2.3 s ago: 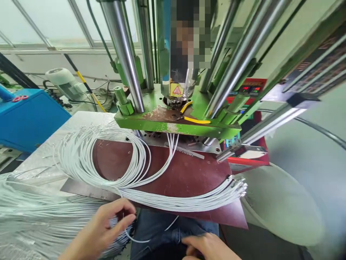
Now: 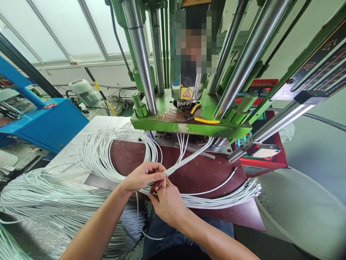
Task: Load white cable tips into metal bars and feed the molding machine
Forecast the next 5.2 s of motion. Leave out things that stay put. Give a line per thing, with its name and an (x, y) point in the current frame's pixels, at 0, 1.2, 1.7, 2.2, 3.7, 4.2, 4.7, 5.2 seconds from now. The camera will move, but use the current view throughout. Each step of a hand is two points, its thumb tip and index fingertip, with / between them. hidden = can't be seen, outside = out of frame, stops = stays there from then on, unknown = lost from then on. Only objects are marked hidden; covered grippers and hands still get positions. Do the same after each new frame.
white cables with bare metal tips: (172, 170) (206, 180) (217, 185) (225, 189) (212, 202) (216, 213) (214, 215) (214, 216)
flat metal bar: (199, 152) (199, 152) (199, 152) (199, 152) (192, 149) (222, 176) (209, 177) (209, 177)
left hand: (168, 177)/(163, 184) (189, 193)/(183, 192) unknown
right hand: (151, 193)/(152, 193) (250, 204)/(241, 183) (211, 189)/(212, 182) (225, 189)/(207, 185) (193, 153)/(194, 150) (225, 182)/(216, 174) (216, 182)/(205, 175) (217, 184)/(206, 175)

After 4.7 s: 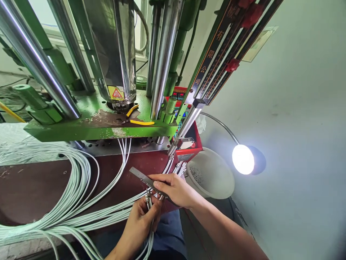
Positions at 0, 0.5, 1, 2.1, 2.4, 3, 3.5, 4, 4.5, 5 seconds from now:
white cables with bare metal tips: (151, 220) (151, 221) (159, 221) (154, 222) (153, 223) (158, 225) (160, 222) (157, 223) stops
flat metal bar: (148, 181) (148, 181) (154, 178) (149, 183) (148, 183) (153, 186) (157, 180) (158, 181) (154, 176) (153, 178)
left hand: (164, 195)/(158, 216) (165, 198)/(159, 216) (162, 200)/(164, 206) (162, 195)/(157, 206) (160, 197)/(154, 209) (165, 201)/(163, 210) (158, 196)/(159, 198) (144, 179)/(146, 179) (158, 188)/(156, 207) (158, 188)/(153, 206)
right hand: (153, 184)/(145, 180) (154, 185)/(146, 179) (159, 182)/(151, 176) (157, 188)/(148, 180) (157, 188)/(148, 179) (160, 188)/(149, 182) (164, 184)/(153, 177) (166, 185)/(156, 178) (161, 180)/(152, 175) (160, 182)/(151, 174)

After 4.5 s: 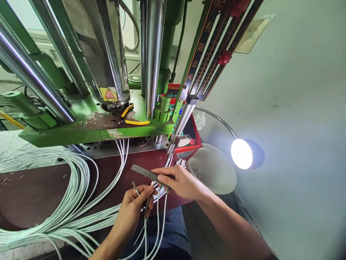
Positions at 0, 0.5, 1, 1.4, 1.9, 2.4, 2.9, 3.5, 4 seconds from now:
white cables with bare metal tips: (156, 220) (154, 220) (155, 220) (157, 220) (158, 219) (156, 218) (156, 215) (154, 216) (158, 213)
left hand: (155, 188)/(154, 206) (155, 187)/(150, 205) (157, 188)/(151, 207) (151, 188)/(153, 190) (151, 188)/(151, 191) (148, 187)/(149, 201) (147, 186)/(149, 198) (144, 184)/(145, 196) (147, 183)/(149, 196)

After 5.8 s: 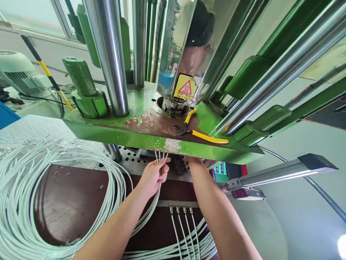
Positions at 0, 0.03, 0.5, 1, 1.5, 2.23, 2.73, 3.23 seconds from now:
white cables with molded tips: (160, 173) (160, 173) (166, 202) (165, 195) (172, 198) (158, 230) (154, 237) (76, 259)
flat metal bar: hidden hidden (164, 158) (172, 177) (173, 177) (155, 182) (152, 179) (160, 176)
left hand: (169, 161)/(170, 161) (169, 161)/(171, 161) (176, 196)/(179, 191) (172, 182)/(184, 181) (175, 197)/(186, 195) (172, 245)/(168, 237) outside/(169, 246) outside/(110, 250)

